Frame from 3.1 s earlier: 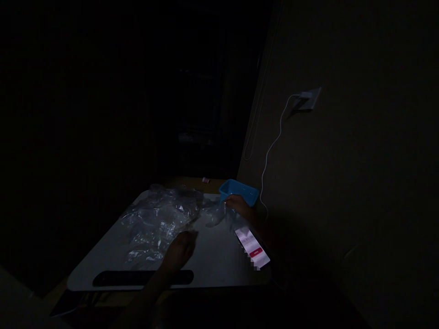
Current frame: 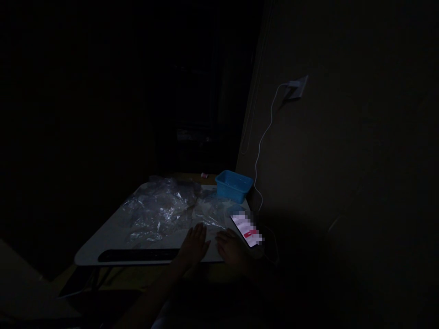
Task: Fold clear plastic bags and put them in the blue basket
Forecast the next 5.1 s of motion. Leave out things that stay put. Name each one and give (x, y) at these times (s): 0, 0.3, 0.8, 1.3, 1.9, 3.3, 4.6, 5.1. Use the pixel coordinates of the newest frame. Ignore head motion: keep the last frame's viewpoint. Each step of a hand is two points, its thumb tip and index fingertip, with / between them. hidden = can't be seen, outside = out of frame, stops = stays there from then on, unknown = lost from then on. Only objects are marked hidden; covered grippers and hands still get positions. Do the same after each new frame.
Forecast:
left hand: (209, 242)/(207, 229) (208, 245)/(205, 231) (207, 249)/(204, 234) (207, 251)/(204, 235) (206, 252)/(204, 236) (206, 248)/(211, 232) (210, 239)/(211, 227) (195, 230)/(194, 225)
right hand: (217, 244)/(212, 239) (217, 235)/(212, 230) (211, 234)/(206, 230) (212, 220)/(206, 215) (216, 214)/(208, 210) (222, 240)/(217, 234) (221, 235)/(215, 226) (221, 235)/(216, 226)

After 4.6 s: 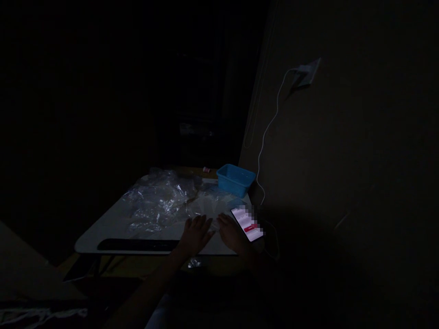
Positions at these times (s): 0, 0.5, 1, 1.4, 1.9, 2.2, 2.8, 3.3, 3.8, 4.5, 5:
clear plastic bag: (213, 224) (208, 225) (209, 226) (210, 226) (211, 226) (210, 227) (204, 229) stops
left hand: (210, 232)/(211, 220) (194, 222)/(193, 217) (201, 234)/(203, 222) (204, 234)/(207, 223) (205, 235)/(209, 224) (203, 237)/(208, 226) (191, 231)/(194, 224) (192, 233)/(196, 223) (190, 221)/(194, 220) (188, 225)/(193, 217) (190, 219)/(194, 217)
right hand: (221, 229)/(215, 220) (221, 229)/(216, 219) (221, 228)/(216, 220) (221, 228)/(216, 221) (220, 230)/(214, 225) (214, 224)/(207, 220) stops

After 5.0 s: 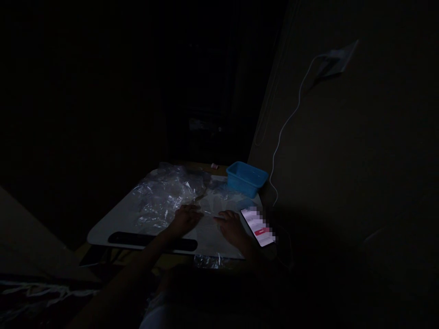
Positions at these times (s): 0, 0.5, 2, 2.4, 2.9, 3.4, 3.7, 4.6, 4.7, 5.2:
clear plastic bag: (211, 228) (210, 228) (210, 228) (211, 228) (216, 228) (224, 228) (225, 228) (225, 223) stops
left hand: (198, 217)/(202, 216) (197, 221)/(202, 217) (198, 221)/(202, 216) (198, 223)/(201, 217) (202, 223)/(209, 217) (226, 244)/(228, 230) (225, 244)/(227, 231) (229, 243)/(230, 232) (229, 244)/(231, 233) (230, 247)/(232, 235)
right hand: (219, 226)/(213, 220) (219, 226)/(213, 220) (220, 226)/(213, 219) (222, 221)/(216, 211) (235, 216)/(230, 208) (242, 235)/(233, 221) stops

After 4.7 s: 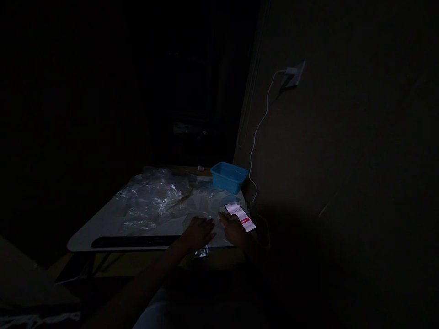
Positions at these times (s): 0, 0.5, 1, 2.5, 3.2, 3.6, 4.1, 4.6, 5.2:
clear plastic bag: (211, 218) (211, 219) (210, 218) (212, 218) (211, 219) (211, 219) (210, 220) (209, 225) (208, 227)
left hand: (214, 235)/(216, 226) (215, 238)/(217, 227) (216, 241)/(217, 227) (216, 242)/(217, 226) (216, 244)/(216, 226) (216, 244)/(217, 226) (217, 245)/(217, 225) (191, 236)/(202, 224) (191, 246)/(202, 238)
right hand: (227, 228)/(217, 214) (227, 228)/(217, 212) (225, 229)/(217, 213) (229, 238)/(220, 222) (231, 240)/(221, 227) (232, 240)/(222, 232) (233, 247)/(220, 236) (231, 253)/(221, 234) (223, 248)/(217, 239)

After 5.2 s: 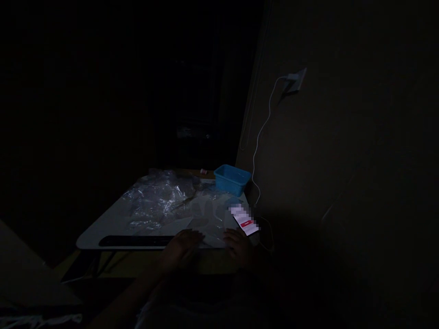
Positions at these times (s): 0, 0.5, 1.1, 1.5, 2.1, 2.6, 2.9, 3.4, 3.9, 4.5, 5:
left hand: (195, 246)/(205, 238) (193, 240)/(199, 233) (190, 221)/(193, 225) (194, 221)/(192, 226) (196, 222)/(193, 219) (195, 225)/(193, 226) (193, 228)/(189, 224) (192, 230)/(191, 225) (196, 236)/(195, 230) stops
right hand: (227, 249)/(220, 240) (224, 238)/(219, 236) (221, 221)/(220, 222) (220, 220)/(220, 222) (224, 224)/(226, 212) (228, 225)/(228, 216) (229, 231)/(232, 216) (228, 233)/(232, 217) (229, 231)/(232, 217) (233, 235)/(235, 217) (231, 232)/(233, 219)

